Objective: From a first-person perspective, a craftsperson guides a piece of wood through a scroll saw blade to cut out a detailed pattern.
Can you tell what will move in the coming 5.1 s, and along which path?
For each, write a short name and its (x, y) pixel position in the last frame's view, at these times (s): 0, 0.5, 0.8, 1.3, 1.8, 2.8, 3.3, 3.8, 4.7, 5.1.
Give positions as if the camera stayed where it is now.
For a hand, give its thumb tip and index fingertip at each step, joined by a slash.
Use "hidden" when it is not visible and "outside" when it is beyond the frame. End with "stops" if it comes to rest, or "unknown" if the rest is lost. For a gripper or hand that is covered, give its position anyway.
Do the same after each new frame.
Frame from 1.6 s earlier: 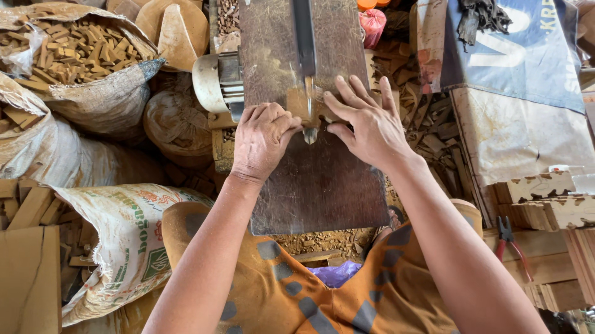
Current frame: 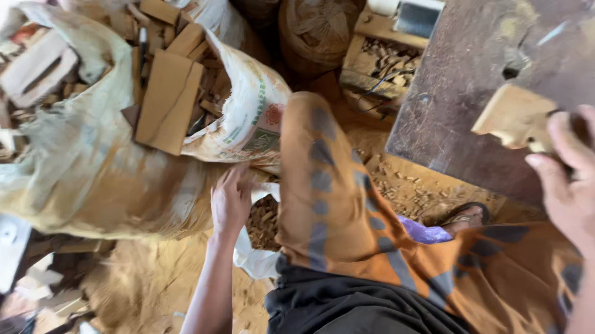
wooden block with cut-out pattern: hidden (510, 108) (511, 90) (513, 82) (514, 80) (576, 54) (593, 22) (585, 16) (574, 13) (577, 9)
left hand: (256, 179)/(254, 165) (480, 148)/(482, 60) (488, 121)/(485, 56) (491, 113)/(487, 49) (494, 110)/(490, 47) (485, 108)/(486, 63) (509, 116)/(492, 71) (505, 82)/(497, 76) (512, 78)/(501, 74) (513, 77)/(501, 71)

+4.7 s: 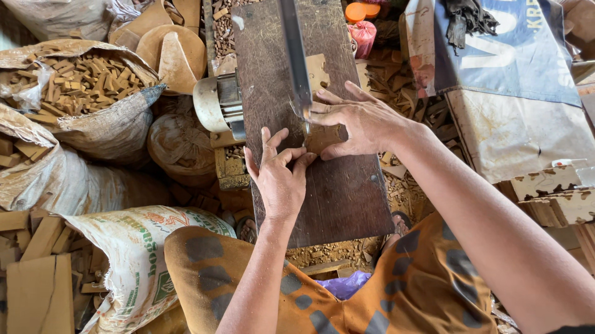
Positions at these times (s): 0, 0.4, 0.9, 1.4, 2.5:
wooden block with cut-out pattern: (319, 106) (320, 102) (313, 102) (309, 104) (290, 111)
left hand: (315, 153)/(309, 152) (315, 152)/(308, 150) (284, 126)/(277, 126) (307, 118)/(278, 82) (307, 122)/(282, 79)
right hand: (313, 161)/(305, 115) (314, 159)/(305, 112) (309, 162)/(303, 115) (313, 156)/(317, 115) (309, 147)/(313, 104)

